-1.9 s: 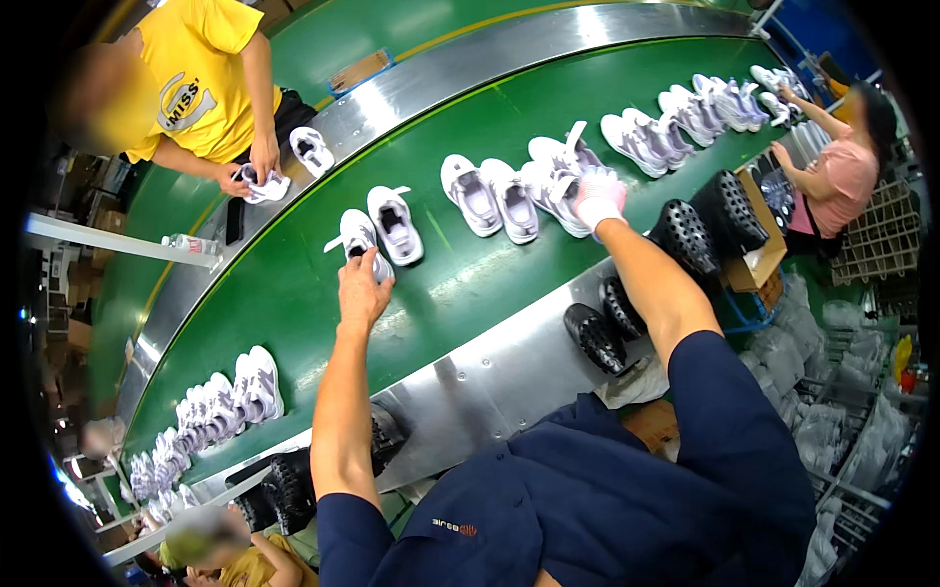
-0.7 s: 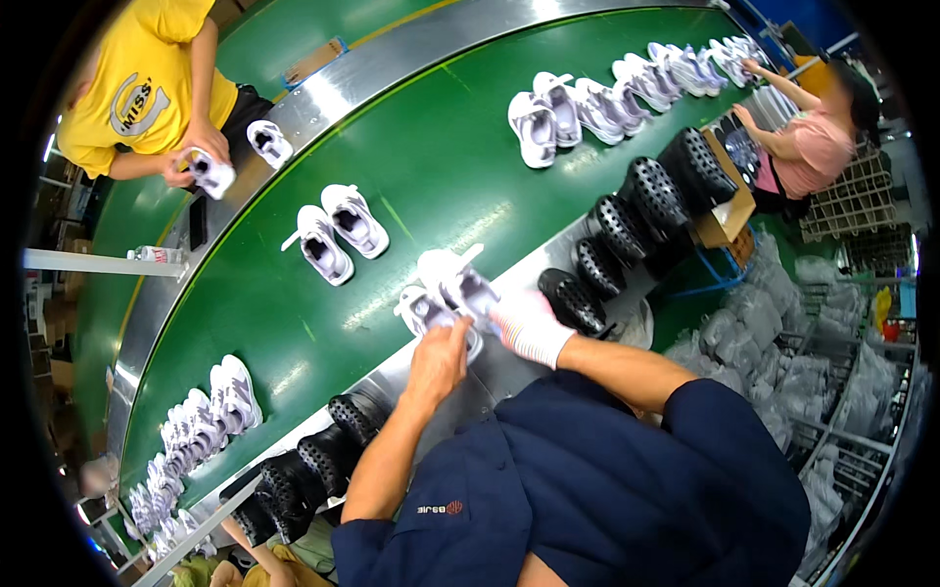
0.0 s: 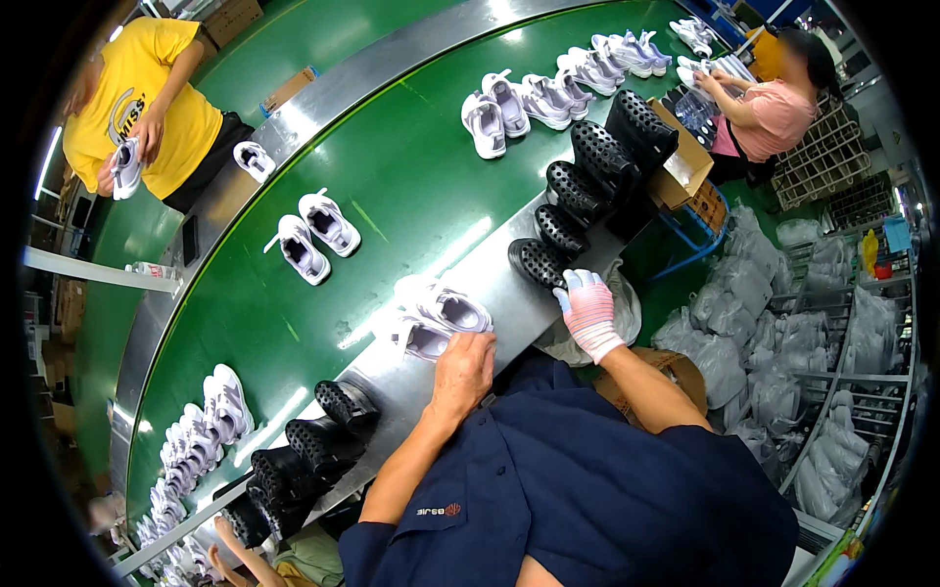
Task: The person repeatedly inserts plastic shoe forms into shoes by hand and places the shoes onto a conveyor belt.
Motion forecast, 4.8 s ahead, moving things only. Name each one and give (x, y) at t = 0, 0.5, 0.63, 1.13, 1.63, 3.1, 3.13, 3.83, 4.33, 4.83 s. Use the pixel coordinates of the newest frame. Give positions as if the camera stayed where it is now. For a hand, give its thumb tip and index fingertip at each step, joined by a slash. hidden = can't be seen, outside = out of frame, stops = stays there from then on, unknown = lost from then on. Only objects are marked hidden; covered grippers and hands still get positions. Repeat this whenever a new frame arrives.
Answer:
black perforated shoe form: (538, 264) (517, 315) (505, 322) (483, 295) hidden hidden hidden hidden hidden hidden
stack of black perforated shoe forms: (345, 406) (345, 406) (345, 406) (345, 406) (332, 427) (320, 426) (320, 426) (334, 447) (330, 440) (324, 446)
left hand: (490, 351)/(491, 339) (513, 336)/(508, 300) (507, 344)/(498, 313) (363, 451)/(315, 467) (368, 439)/(345, 463) (358, 436)/(340, 458) (360, 435)/(342, 456) (373, 433)/(362, 455) (377, 440)/(350, 472) (360, 445)/(326, 483)
right hand: (556, 294)/(568, 273) (528, 321)/(526, 295) (517, 333)/(507, 309) (484, 303)/(477, 272) (323, 474)/(304, 454) (320, 442)/(282, 427) (319, 441)/(278, 426) (325, 461)/(284, 457) (332, 441)/(280, 432) (329, 427)/(280, 417)

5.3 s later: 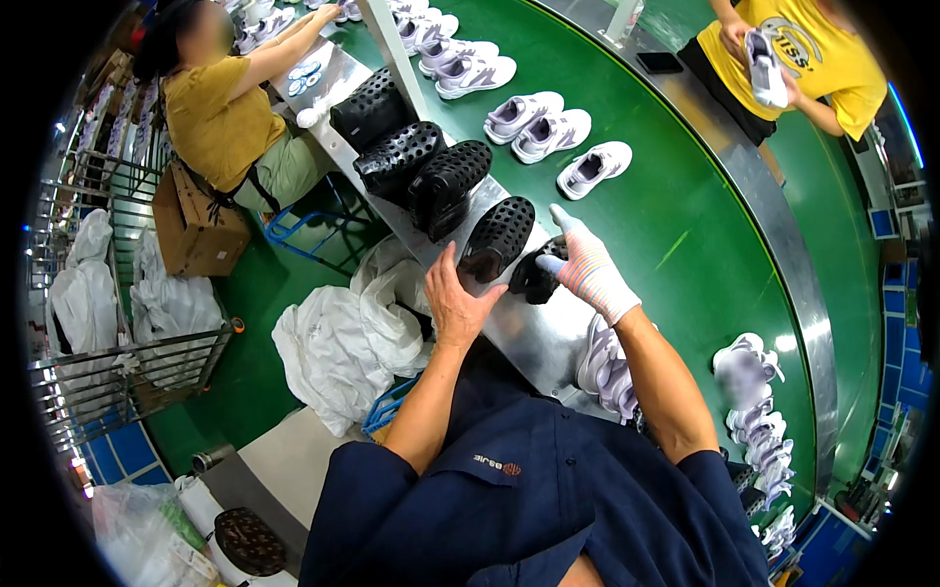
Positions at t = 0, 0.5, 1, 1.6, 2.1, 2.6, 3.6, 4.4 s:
white and lilac sneaker: (617, 383) (617, 383) (617, 383) (642, 377) (622, 375) (628, 381) (638, 392) (637, 399)
black perforated shoe form: hidden (656, 393) (645, 411) (645, 408) (638, 405) (628, 402) (637, 399) (623, 404)
left hand: (502, 288)/(451, 244) (556, 322)/(561, 301) (609, 363)/(617, 338) (635, 385)/(667, 368) (631, 367)/(637, 365) (628, 394)/(658, 395) (632, 390)/(634, 391) (615, 402)/(643, 368)
right hand: (546, 260)/(558, 205) (644, 386)/(643, 381) (620, 426)/(639, 424) (631, 390)/(640, 391) (612, 420)/(634, 427) (606, 409)/(626, 417) (623, 409)/(622, 407) (619, 409)/(625, 417)

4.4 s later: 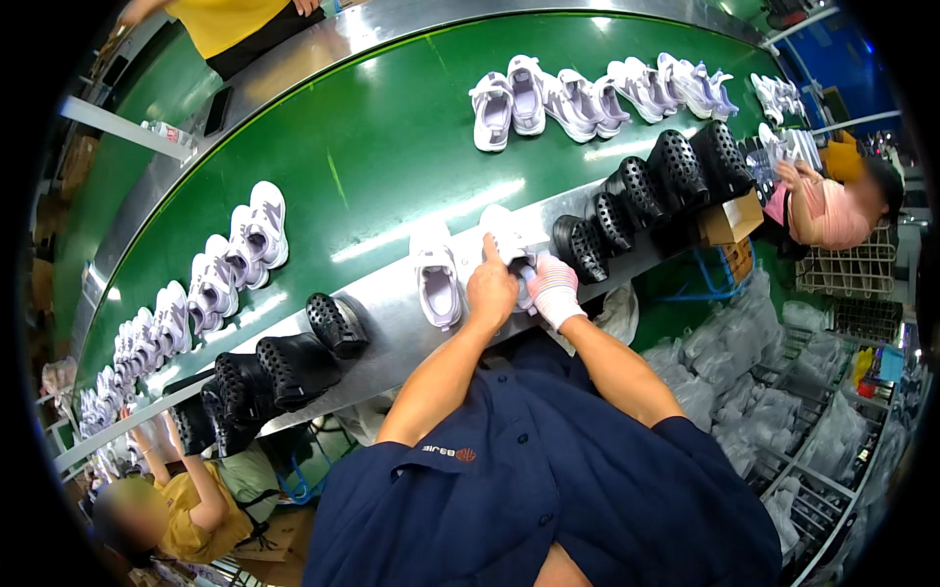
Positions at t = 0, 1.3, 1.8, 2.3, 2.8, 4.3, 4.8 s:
white and lilac sneaker: (436, 273) (436, 273) (436, 273) (444, 272) (435, 277) (446, 266) (405, 236)
white and lilac sneaker: (511, 255) (475, 262) (475, 262) (475, 262) (475, 262) (494, 247) (446, 224)
black perforated shoe form: (335, 324) (351, 305) (446, 338) (483, 313) (455, 281) hidden hidden
left hand: (508, 279)/(481, 235) (376, 342)/(356, 352) (429, 293)/(435, 301) (447, 275)/(429, 263) (447, 268)/(442, 262) (451, 317)/(435, 284) (445, 284)/(435, 273)
right hand: (522, 273)/(537, 267) (432, 319)/(441, 297) (450, 363)/(458, 339) (492, 327)/(517, 320) (465, 296)/(468, 284) (524, 272)/(537, 254) (504, 235)/(510, 224)

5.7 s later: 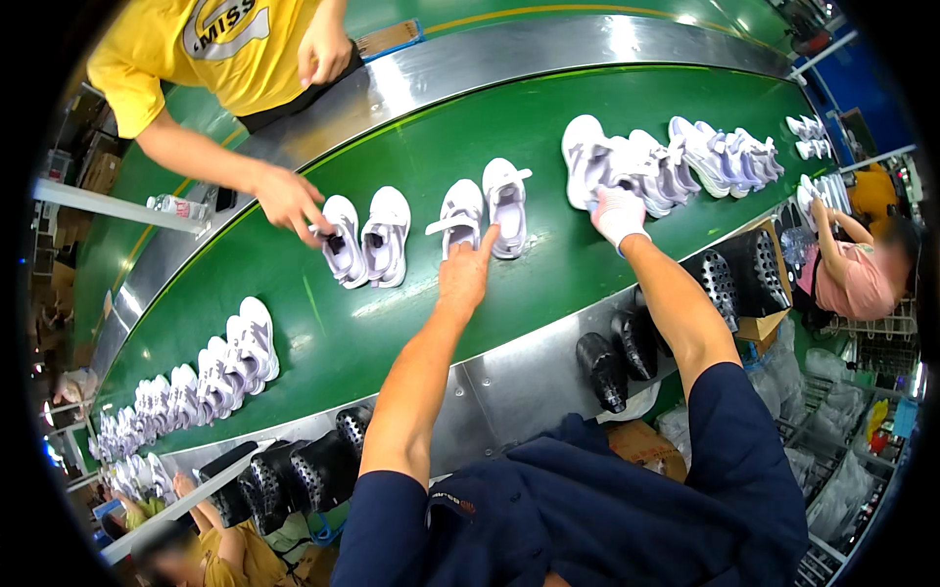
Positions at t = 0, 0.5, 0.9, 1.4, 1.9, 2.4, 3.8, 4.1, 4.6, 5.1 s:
white and lilac sneaker: (461, 219) (458, 265) (462, 384) (468, 416) (468, 416) (468, 416) (468, 416) (468, 416) (468, 416) (484, 394)
white and lilac sneaker: (505, 208) (502, 261) (505, 365) (508, 376) (505, 364) (513, 360) (520, 374) stops
white and lilac sneaker: (585, 161) (548, 167) stops
white and lilac sneaker: (624, 176) (585, 185) stops
black perforated shoe form: (601, 370) (601, 370) (601, 370) (551, 442) (531, 401) (527, 358) hidden hidden hidden hidden
black perforated shoe form: (359, 415) (359, 415) (359, 415) (359, 415) (359, 415) (359, 415) (380, 402) (394, 394) (489, 420) (523, 390)
left hand: (473, 267)/(494, 229) (502, 293)/(487, 283) (509, 422)/(502, 400) (557, 440)/(550, 385) (505, 351)/(496, 337) (524, 355)/(525, 335) (395, 442)/(376, 447) (404, 452)/(380, 454) (472, 419)/(463, 406) (490, 379)/(477, 364)
right hand: (596, 206)/(600, 205) (620, 331)/(623, 318) (599, 403)/(630, 381) (568, 471)/(579, 445) (541, 412)/(555, 409) (534, 379)/(545, 363) (520, 425)/(542, 416) (469, 445)/(488, 429) (482, 465)/(492, 446) (526, 430)/(547, 420)

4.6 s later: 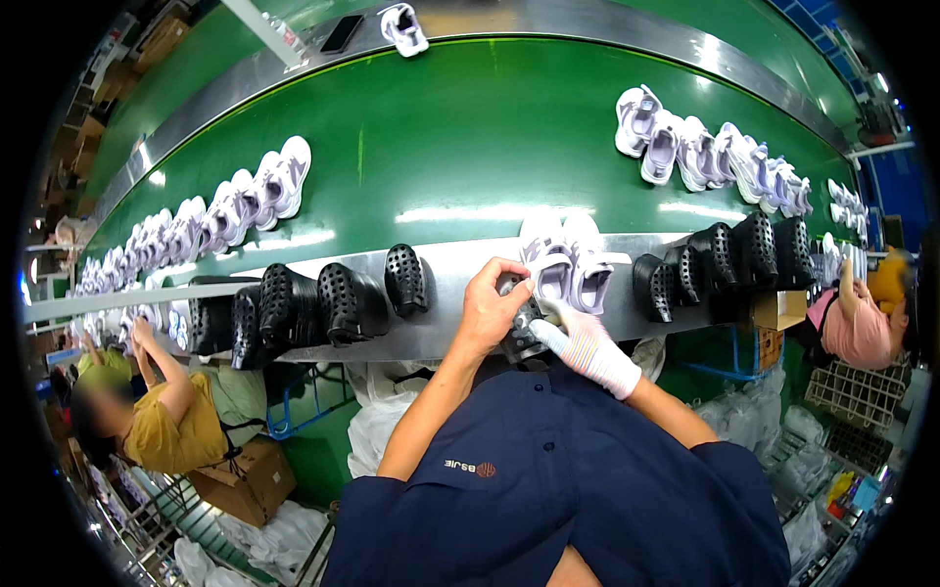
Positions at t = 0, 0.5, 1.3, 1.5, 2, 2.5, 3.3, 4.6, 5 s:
white and lilac sneaker: (546, 260) (550, 261) (527, 263) (532, 267) (528, 264) (533, 263) (533, 261) (473, 126) (473, 126)
white and lilac sneaker: (636, 120) (636, 120) (636, 120) (636, 120) (636, 120) (636, 120) (636, 120) (622, 115) (590, 150)
white and lilac sneaker: (661, 148) (661, 148) (661, 148) (661, 148) (661, 148) (661, 148) (661, 148) (645, 136) (620, 171)
black perforated shoe form: (520, 320) (566, 303) (539, 276) hidden hidden hidden hidden hidden hidden
left hand: (529, 286)/(522, 272) (549, 261)/(540, 243) (532, 247)/(529, 252) (536, 246)/(531, 250) (531, 218)/(530, 217) (519, 222)/(528, 210) (526, 284)/(501, 251) (531, 207)/(530, 185) (522, 271)/(518, 257)
right hand: (531, 333)/(541, 321) (571, 323)/(590, 323) (529, 288)/(538, 282) (534, 283)/(533, 278) (533, 288)/(534, 286) (543, 289)/(547, 278) (547, 284)/(555, 282) (604, 165)/(605, 151) (577, 185)/(581, 189)

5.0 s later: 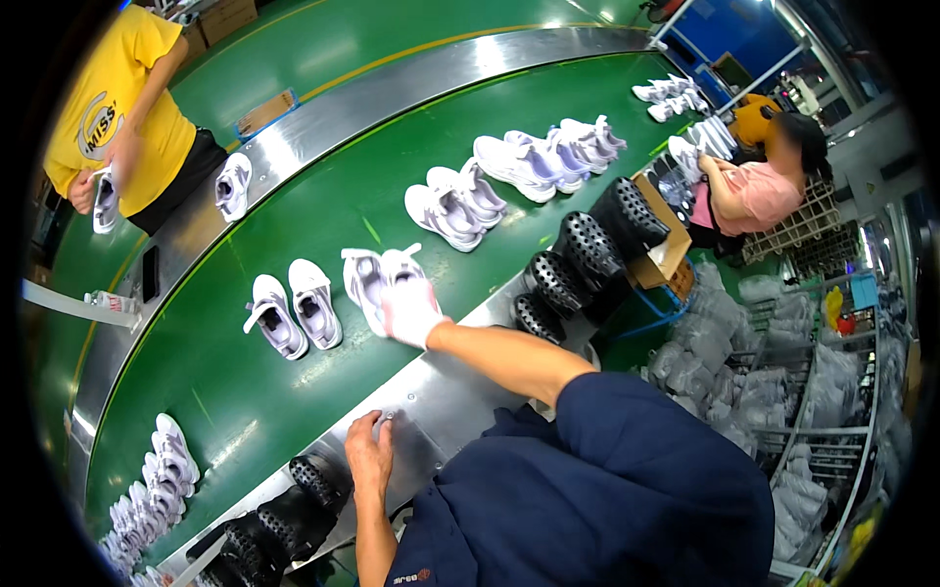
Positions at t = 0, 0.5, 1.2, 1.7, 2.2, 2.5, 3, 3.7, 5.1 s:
white and lilac sneaker: (367, 291) (383, 427) stops
white and lilac sneaker: (407, 286) (422, 416) (422, 416) (417, 385) (429, 387) (435, 380) (439, 380) (440, 375) (433, 384)
black perforated shoe form: (538, 318) (538, 318) (468, 412) (457, 411) (455, 398) (449, 374) (452, 377) (452, 368) hidden
black perforated shoe form: (317, 480) (317, 480) (317, 480) (317, 480) (317, 480) (317, 480) (317, 480) (317, 480) (430, 439)
left hand: (389, 424)/(379, 413) (381, 440)/(373, 434) (479, 433)/(452, 380) (437, 390)/(423, 370) (430, 375)/(416, 369) (450, 369)/(439, 365) (456, 405)/(418, 363) (422, 439)/(393, 427) (401, 422)/(401, 418)
right hand: (388, 312)/(396, 310) (484, 410)/(489, 385) (500, 452)/(502, 428) (464, 428)/(486, 418) (463, 413)/(475, 412) (451, 394)/(459, 386) (460, 394)/(472, 376) (463, 382)/(466, 376) (425, 467)/(428, 443)

